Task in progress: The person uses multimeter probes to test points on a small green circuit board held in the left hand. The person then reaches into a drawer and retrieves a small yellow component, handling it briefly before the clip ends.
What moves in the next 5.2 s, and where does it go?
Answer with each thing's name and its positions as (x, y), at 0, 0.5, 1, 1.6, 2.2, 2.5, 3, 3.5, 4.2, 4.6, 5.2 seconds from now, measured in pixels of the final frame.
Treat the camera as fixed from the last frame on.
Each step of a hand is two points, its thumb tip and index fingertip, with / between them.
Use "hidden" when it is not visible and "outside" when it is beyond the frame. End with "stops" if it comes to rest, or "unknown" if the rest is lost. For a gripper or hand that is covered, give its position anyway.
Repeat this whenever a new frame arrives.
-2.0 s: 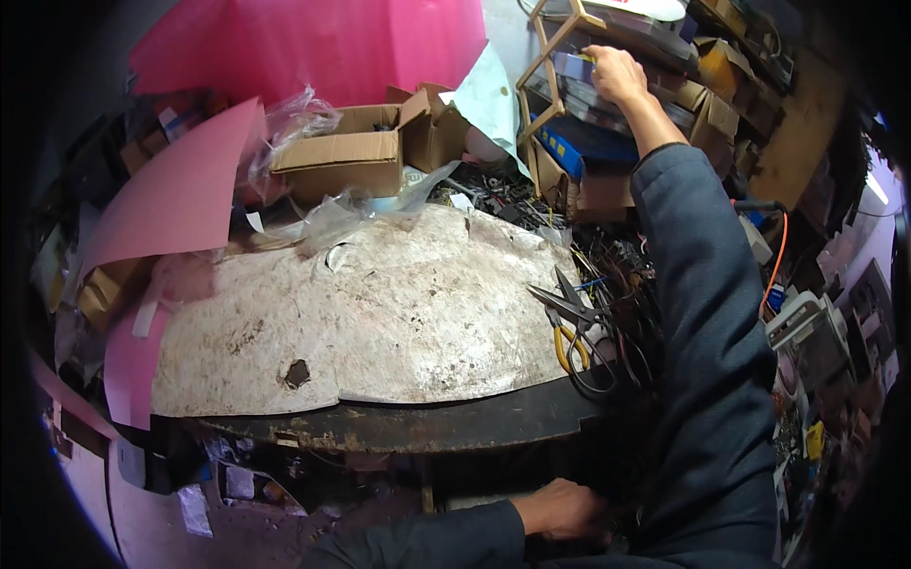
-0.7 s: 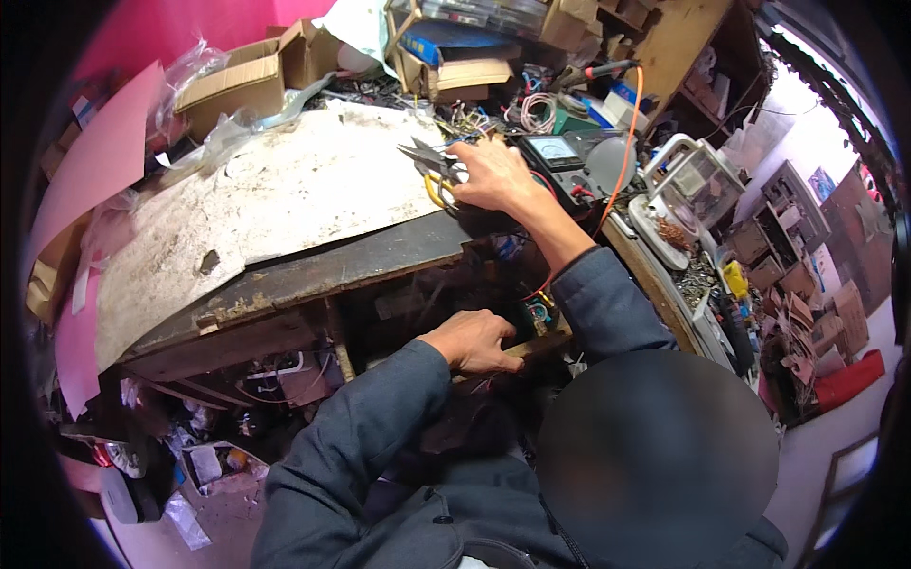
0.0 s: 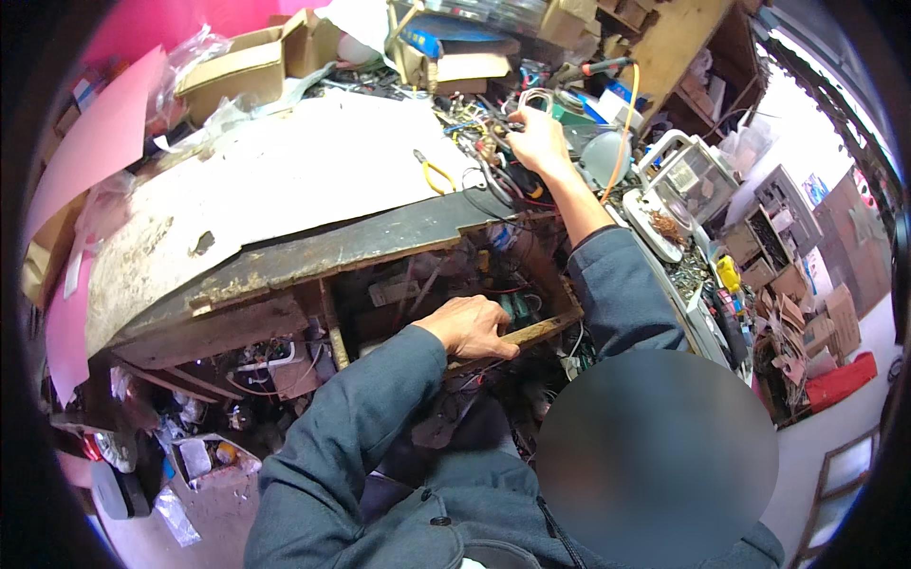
metal scissors with dark handles: (510, 127) (470, 134) (451, 143) (451, 143) (451, 143) (451, 143) (451, 143) hidden hidden hidden hidden
left hand: (514, 353)/(492, 335) (513, 354)/(488, 338) (511, 357)/(501, 332) (501, 349)/(480, 331) (454, 351)/(434, 338) (412, 346)/(395, 345) (400, 342)/(395, 340) outside outside outside (394, 560)/(380, 548)
right hand: (516, 132)/(516, 116) (487, 139)/(480, 122) (464, 172)/(462, 159) (504, 295)/(498, 290) (480, 314)/(479, 310) (484, 310)/(491, 313) (482, 308)/(488, 312) (480, 306)/(484, 312) stops

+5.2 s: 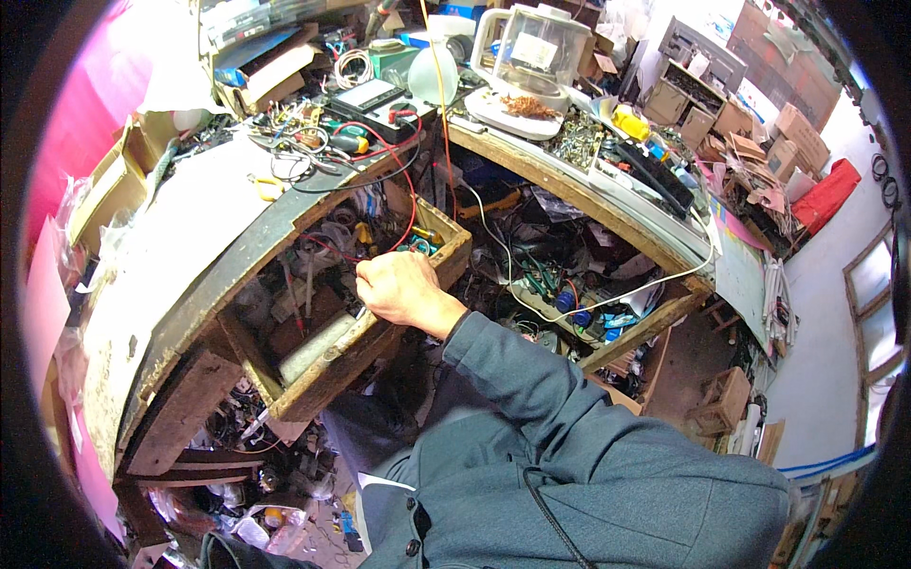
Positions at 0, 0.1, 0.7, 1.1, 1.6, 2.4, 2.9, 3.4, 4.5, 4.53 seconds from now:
left hand: (299, 553)/(282, 543) (270, 534)/(256, 523) (293, 361)/(288, 367) (306, 360)/(288, 378) (306, 346)/(291, 371) stops

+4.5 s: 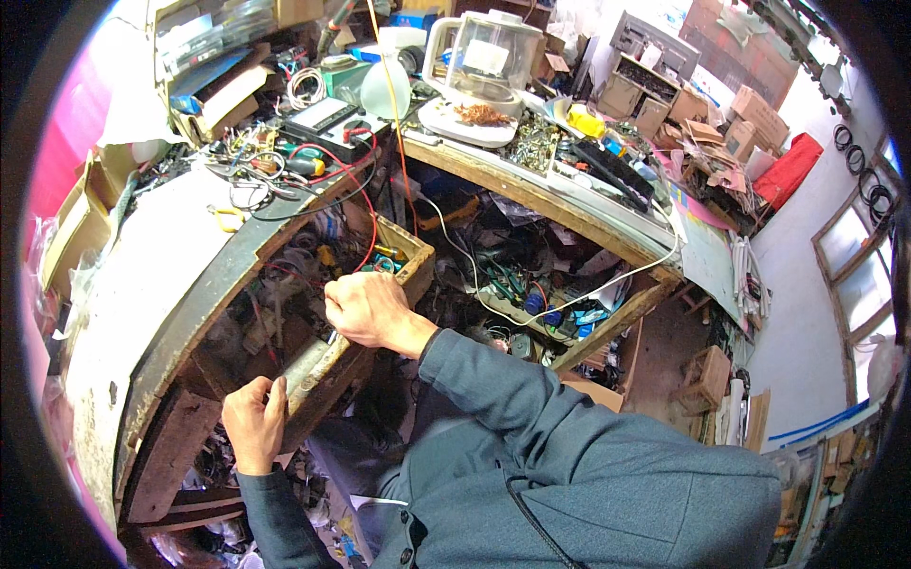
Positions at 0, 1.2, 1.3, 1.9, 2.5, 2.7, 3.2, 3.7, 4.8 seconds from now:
small silver battery with yellow tape and wires: hidden hidden hidden hidden (623, 148) (631, 139) (460, 155) (272, 337) (283, 367)
left hand: (279, 381)/(268, 402) (277, 379)/(265, 404) (278, 379)/(266, 402) (280, 379)/(267, 401) (283, 375)/(272, 398) (284, 376)/(273, 399) (286, 361)/(282, 370) (256, 339)/(261, 320) (262, 342)/(275, 332)

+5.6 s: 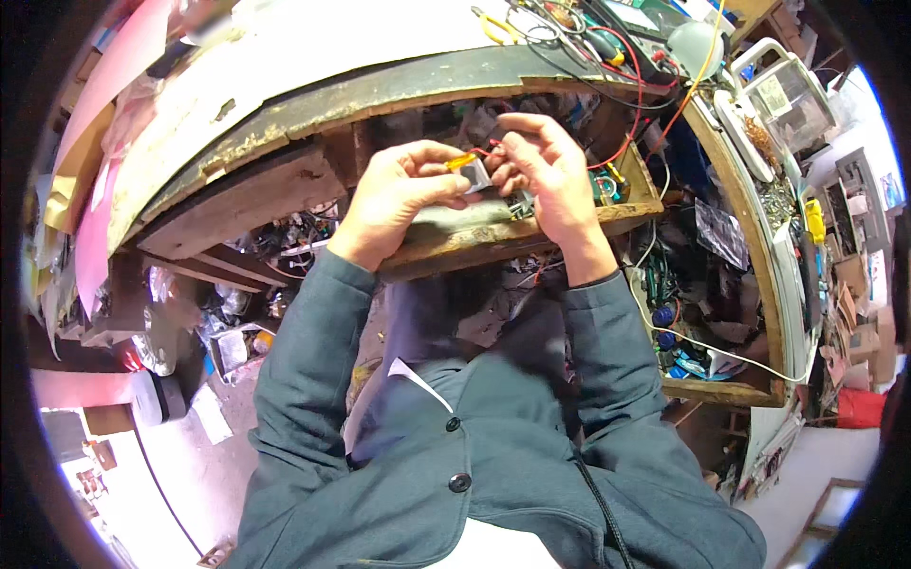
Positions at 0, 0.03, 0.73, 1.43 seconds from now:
right hand: (506, 140)/(501, 128) (499, 144)/(494, 129) (481, 183)/(483, 165) (484, 183)/(486, 163)

